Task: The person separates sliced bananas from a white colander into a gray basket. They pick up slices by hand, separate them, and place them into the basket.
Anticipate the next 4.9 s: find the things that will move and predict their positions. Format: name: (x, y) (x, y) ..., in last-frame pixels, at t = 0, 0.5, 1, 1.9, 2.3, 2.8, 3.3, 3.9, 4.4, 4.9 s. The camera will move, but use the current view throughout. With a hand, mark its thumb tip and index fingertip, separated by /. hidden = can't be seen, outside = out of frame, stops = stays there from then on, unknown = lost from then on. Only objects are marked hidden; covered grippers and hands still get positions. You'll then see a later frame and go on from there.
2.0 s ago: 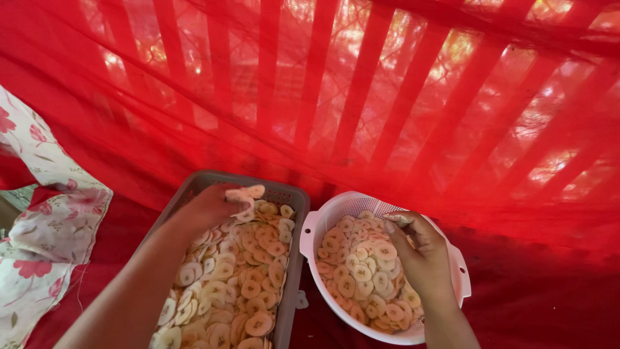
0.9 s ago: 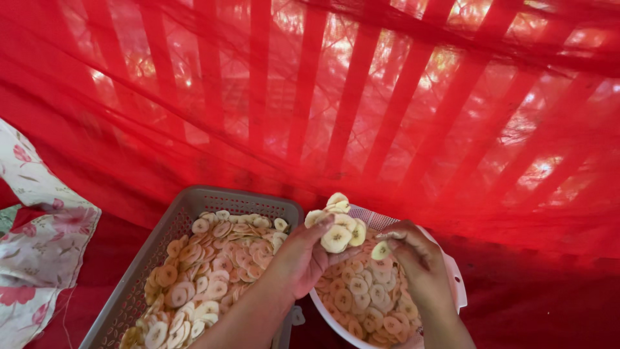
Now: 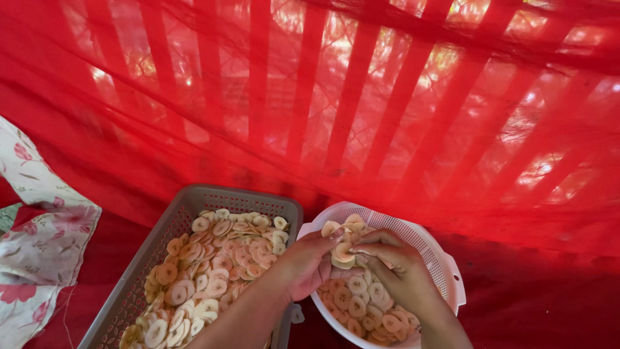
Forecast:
bunch of banana slices: (343, 242) (342, 233) (341, 235) (342, 233) (344, 236) (348, 243) (353, 246) (358, 259) (350, 252) (363, 273)
left hand: (337, 230)/(356, 234) (345, 254)/(362, 230) (344, 249)/(356, 222) (337, 228)/(354, 218) (333, 229)/(353, 221) (339, 234)/(359, 231) (333, 230)/(360, 230) (359, 254)/(365, 242) (343, 242)/(355, 238) (362, 267)/(375, 264)
right hand: (362, 260)/(353, 250) (353, 260)/(353, 242) (358, 257)/(357, 235) (353, 259)/(359, 233) (387, 236)/(386, 223) (356, 255)/(357, 237) (403, 227)/(399, 225) (382, 238)/(374, 237) (402, 227)/(405, 226) (360, 256)/(355, 246)

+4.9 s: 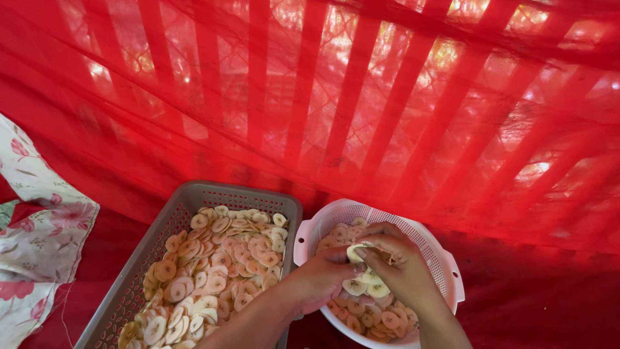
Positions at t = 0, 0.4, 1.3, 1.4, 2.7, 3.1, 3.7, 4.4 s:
bunch of banana slices: (364, 271) (357, 254) (342, 234) (336, 229) (338, 226) (342, 227) (342, 230) (352, 239)
left hand: (363, 265)/(376, 262) (347, 242)/(364, 240) (327, 225)/(348, 219) (321, 219)/(342, 212) (347, 240)/(347, 219) (348, 241)/(347, 219) (345, 246)/(352, 225) (342, 255)/(357, 227)
right hand: (361, 254)/(356, 244) (404, 224)/(386, 232) (378, 237)/(377, 229) (353, 261)/(351, 243) (358, 251)/(363, 228) (380, 234)/(377, 223) (384, 230)/(377, 228) (389, 240)/(380, 234)

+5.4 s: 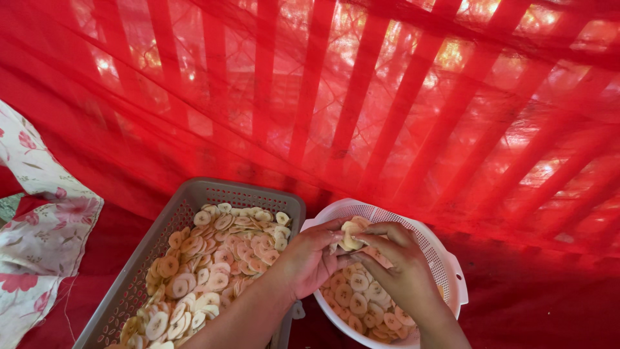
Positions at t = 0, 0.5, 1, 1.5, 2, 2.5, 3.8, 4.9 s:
left hand: (340, 232)/(362, 219) (346, 242)/(363, 225) (349, 241)/(362, 224) (347, 239)/(360, 223) (349, 240)/(363, 227) (341, 241)/(358, 220) (352, 242)/(363, 231) (351, 243)/(361, 226)
right hand: (357, 258)/(358, 236) (388, 231)/(385, 222) (364, 247)/(363, 230) (358, 255)/(359, 235) (364, 248)/(361, 229) (368, 252)/(364, 233) (365, 248)/(359, 231) (380, 245)/(373, 233)

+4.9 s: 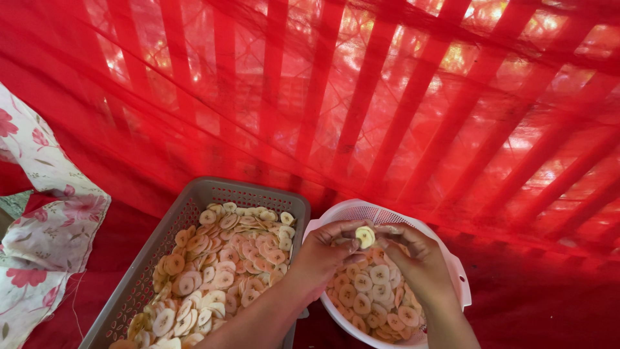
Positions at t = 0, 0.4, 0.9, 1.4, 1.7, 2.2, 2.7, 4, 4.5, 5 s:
bunch of banana slices: (363, 238) (367, 240) (367, 239) (335, 240) (345, 241) (359, 237) (357, 243) (353, 246) (354, 246) hidden
left hand: (355, 242)/(365, 224) (358, 246)/(365, 227) (362, 247)/(368, 240) (353, 248)/(352, 226) (340, 235)/(354, 212) (353, 242)/(355, 212) (352, 249)/(353, 213) (352, 236)/(353, 219) (331, 214)/(345, 212) (331, 216)/(344, 200)
right hand: (384, 244)/(378, 232) (383, 247)/(377, 232) (379, 248)/(373, 234) (399, 235)/(397, 217) (355, 264)/(352, 242) (372, 246)/(370, 232) (366, 255)/(365, 232) (370, 253)/(369, 231) (391, 233)/(399, 232) (371, 250)/(365, 242)

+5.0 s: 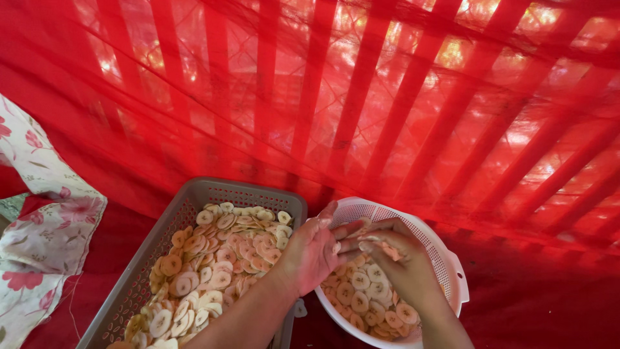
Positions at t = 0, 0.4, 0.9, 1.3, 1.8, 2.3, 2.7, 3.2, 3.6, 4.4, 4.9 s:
bunch of banana slices: hidden hidden hidden hidden (246, 206) (276, 197) (352, 213) (362, 228) (359, 232) (364, 253) (355, 235)
left hand: (326, 215)/(340, 199) (277, 182)/(275, 173) (240, 224)/(246, 212) (242, 231)/(251, 218) (246, 211)/(246, 196) (276, 202)/(285, 190) (353, 208)/(362, 202) (369, 227)/(376, 223) (344, 217)/(366, 216) (367, 246)/(371, 238) (345, 225)/(364, 220)
right hand: (367, 248)/(361, 240) (380, 234)/(382, 233) (382, 233)/(383, 225) (380, 232)/(381, 227) (378, 233)/(378, 229) (375, 237)/(374, 227) (369, 245)/(369, 226) (367, 251)/(366, 239) (379, 238)/(378, 220) (396, 234)/(390, 229) (360, 252)/(363, 230)

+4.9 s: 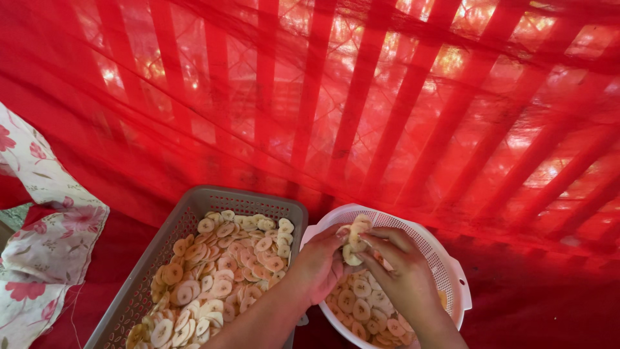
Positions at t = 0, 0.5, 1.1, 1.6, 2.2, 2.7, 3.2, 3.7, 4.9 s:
bunch of banana slices: (356, 240) (358, 240) (354, 237) (354, 233) (346, 224) (360, 234) (368, 244) (363, 241) (361, 252)
left hand: (344, 230)/(364, 225) (355, 234)/(367, 227) (347, 231)/(358, 220) (349, 233)/(358, 217) (334, 223)/(347, 211) (366, 250)/(369, 225) (372, 260)/(378, 230) (364, 255)/(367, 228) (355, 235)/(369, 235)
right hand: (360, 257)/(363, 235) (365, 251)/(370, 231) (389, 233)/(389, 225) (361, 257)/(370, 242) (376, 245)/(382, 243) (368, 248)/(375, 231) (372, 247)/(383, 231) (389, 243)/(387, 229) (381, 241)/(385, 224)

